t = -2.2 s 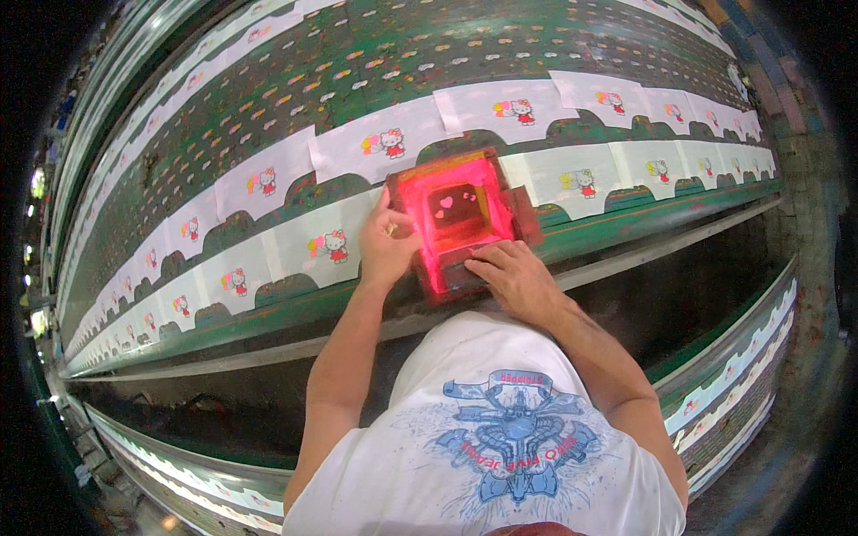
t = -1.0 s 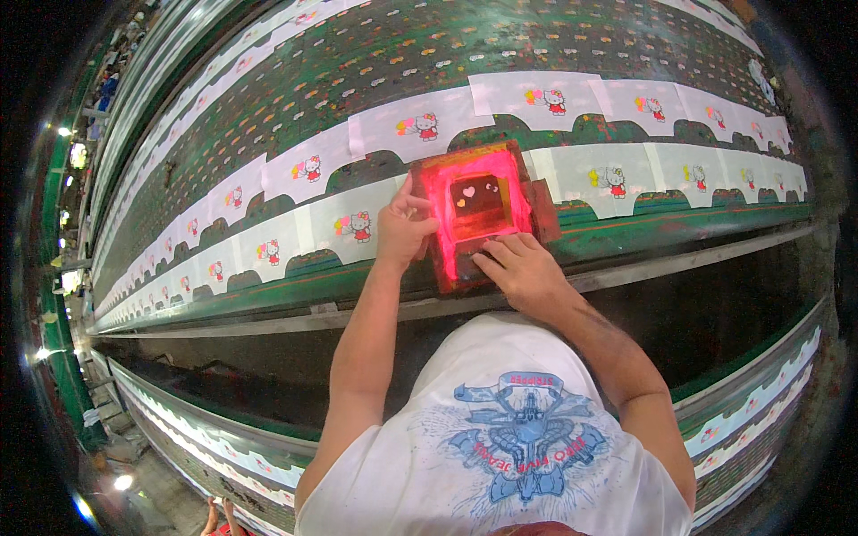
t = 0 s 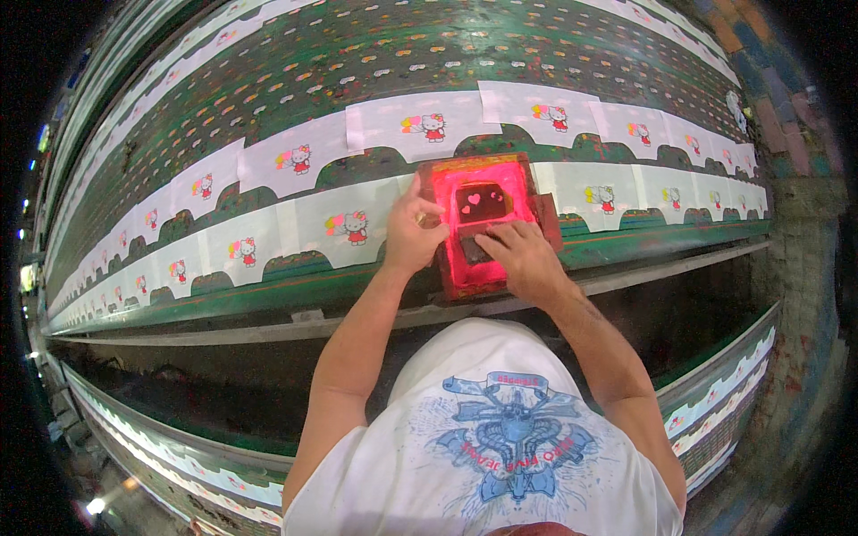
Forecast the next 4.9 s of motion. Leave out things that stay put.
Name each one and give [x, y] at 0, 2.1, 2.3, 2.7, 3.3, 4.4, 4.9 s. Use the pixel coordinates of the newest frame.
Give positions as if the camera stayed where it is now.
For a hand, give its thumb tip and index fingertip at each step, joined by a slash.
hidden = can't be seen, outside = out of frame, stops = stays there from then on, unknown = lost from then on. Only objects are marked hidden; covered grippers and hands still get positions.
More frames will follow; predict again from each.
wooden screen-printing frame with pink ink: [484, 225] [589, 214] [591, 216] [595, 212] [600, 210] [666, 207] [652, 205]
small dark squeegee: [481, 248] [602, 248] [597, 195] [599, 213] [604, 250] [679, 242] [673, 235]
left hand: [445, 224]/[439, 211] [557, 210]/[554, 197] [558, 209]/[555, 197] [563, 209]/[560, 197] [565, 207]/[561, 197] [627, 204]/[629, 193] [630, 204]/[631, 193]
right hand: [502, 261]/[481, 237] [621, 255]/[608, 242] [618, 207]/[605, 191] [617, 226]/[602, 204] [621, 263]/[618, 244] [687, 252]/[688, 241] [685, 240]/[676, 229]

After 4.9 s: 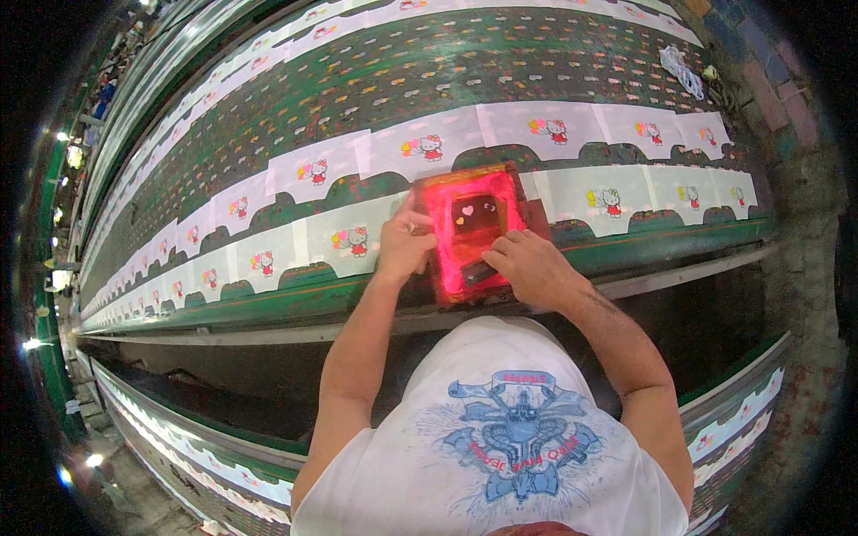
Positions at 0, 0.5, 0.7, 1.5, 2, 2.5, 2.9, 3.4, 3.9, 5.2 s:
wooden screen-printing frame with pink ink: [477, 232] [482, 234] [482, 237] [506, 224] [605, 215] [609, 214] [604, 217] [602, 219] [605, 215] [695, 207]
small dark squeegee: [481, 269] [474, 200] [474, 212] [507, 271] [607, 259] [608, 261] [603, 217] [600, 218] [606, 263] [694, 247]
left hand: [433, 236]/[431, 224] [442, 234]/[436, 225] [442, 237]/[438, 225] [467, 228]/[462, 216] [554, 220]/[553, 206] [555, 222]/[554, 208] [561, 221]/[559, 207] [563, 220]/[560, 208] [562, 217]/[559, 205] [654, 208]/[656, 196]
right hand: [511, 274]/[490, 260] [500, 209]/[477, 194] [498, 224]/[476, 203] [532, 286]/[525, 262] [627, 270]/[623, 254] [626, 271]/[612, 253] [625, 217]/[608, 206] [621, 228]/[603, 208] [626, 277]/[613, 255] [704, 255]/[698, 239]

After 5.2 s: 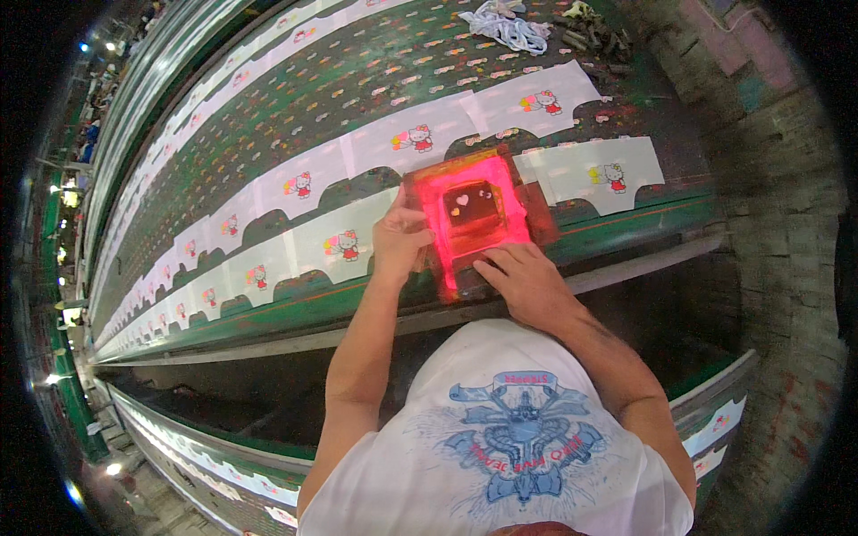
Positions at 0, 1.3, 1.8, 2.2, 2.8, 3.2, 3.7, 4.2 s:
wooden screen-printing frame with pink ink: [473, 222] [468, 224] [557, 201] [634, 190] [627, 190] stops
small dark squeegee: [477, 277] [479, 264] [552, 254] [619, 238] [620, 233] [608, 162] [617, 224] [622, 232]
left hand: [433, 231]/[427, 217] [443, 226]/[436, 214] [499, 208]/[496, 197] [558, 201]/[557, 186] [564, 199]/[559, 186] [571, 194]/[565, 182] [540, 177]/[534, 172] [709, 245]/[721, 211]
right hand: [504, 285]/[483, 266] [513, 276]/[482, 255] [579, 267]/[568, 247] [640, 249]/[633, 234] [639, 235]/[623, 221] [629, 169]/[608, 153] [635, 236]/[613, 217] [692, 223]/[675, 204]

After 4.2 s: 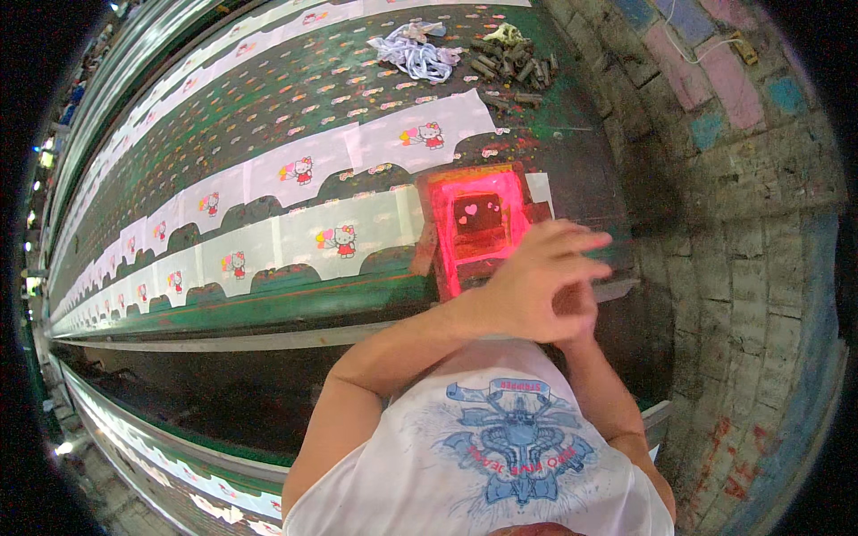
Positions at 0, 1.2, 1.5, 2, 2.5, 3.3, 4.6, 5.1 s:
wooden screen-printing frame with pink ink: [480, 230] [578, 243] [682, 279] [695, 270] [703, 252] [739, 204] outside outside
small dark squeegee: [479, 277] [497, 311] [583, 345] [607, 334] [630, 321] [693, 262] [595, 3] outside
left hand: [574, 303]/[592, 267] [495, 228]/[495, 163] [624, 267]/[651, 210] [655, 263]/[673, 193] [666, 250]/[685, 188] [719, 199]/[711, 147] outside outside
right hand: [568, 274]/[552, 250] [614, 263]/[604, 246] unknown

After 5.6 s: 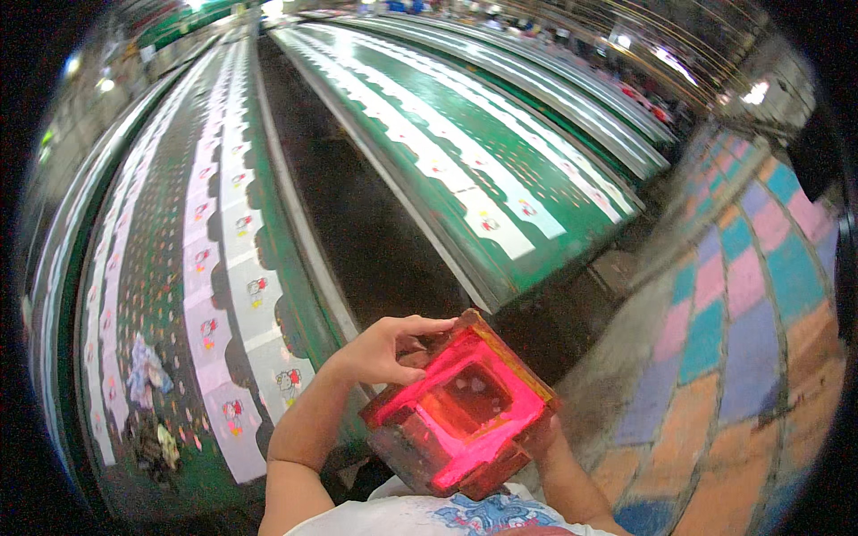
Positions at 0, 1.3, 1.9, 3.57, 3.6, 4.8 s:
wooden screen-printing frame with pink ink: [464, 403] [315, 509] [303, 397] [303, 386] stops
small dark squeegee: [406, 454] [367, 493] [340, 373] [342, 367] [343, 366] [339, 373]
small crumpled yellow rag: hidden [350, 351] [300, 321] [287, 297] [287, 296] hidden
left hand: [429, 377]/[453, 322] outside [322, 425]/[305, 439] [320, 417]/[307, 427] [320, 417]/[307, 428] [331, 451]/[324, 460]
right hand: [517, 395]/[497, 385] [356, 355]/[336, 352] [303, 326]/[296, 329] [290, 303]/[281, 307] [290, 303]/[279, 305] [343, 354]/[334, 372]

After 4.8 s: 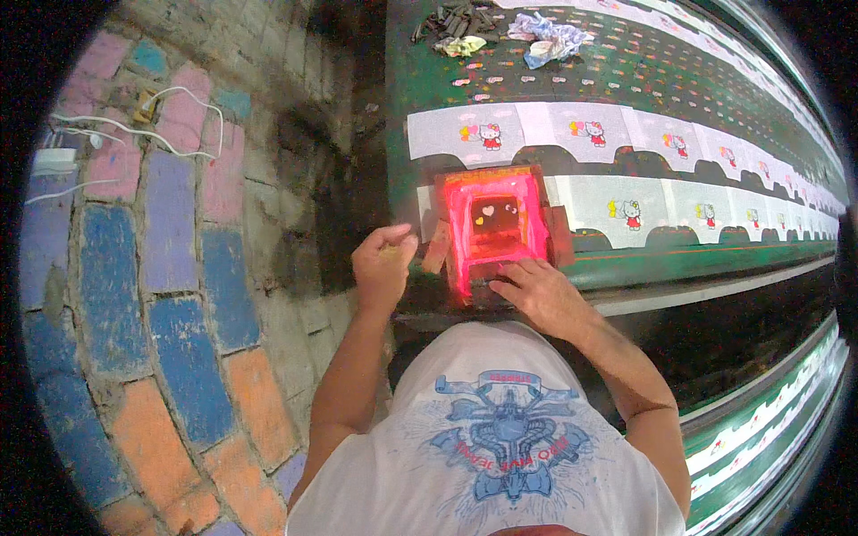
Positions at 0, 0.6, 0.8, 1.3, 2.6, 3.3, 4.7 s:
wooden screen-printing frame with pink ink: [495, 234] [498, 237] [502, 234] [499, 235] [500, 231] [493, 232] [597, 226]
small dark squeegee: [495, 291] [499, 236] [503, 205] [504, 194] [479, 201] [491, 212] [600, 270]
small crumpled yellow rag: hidden [433, 231] [441, 228] [444, 228] [438, 225] hidden [530, 223]
left hand: [412, 241]/[406, 228] [454, 222]/[442, 204] [460, 221]/[450, 197] [464, 221]/[452, 197] [456, 216]/[454, 213] [438, 219]/[436, 217] [551, 228]/[546, 203]
right hand: [514, 305]/[497, 285] [532, 252]/[512, 223] [532, 221]/[513, 194] [536, 205]/[518, 184] [507, 215]/[488, 192] [527, 218]/[497, 204] [621, 284]/[614, 264]

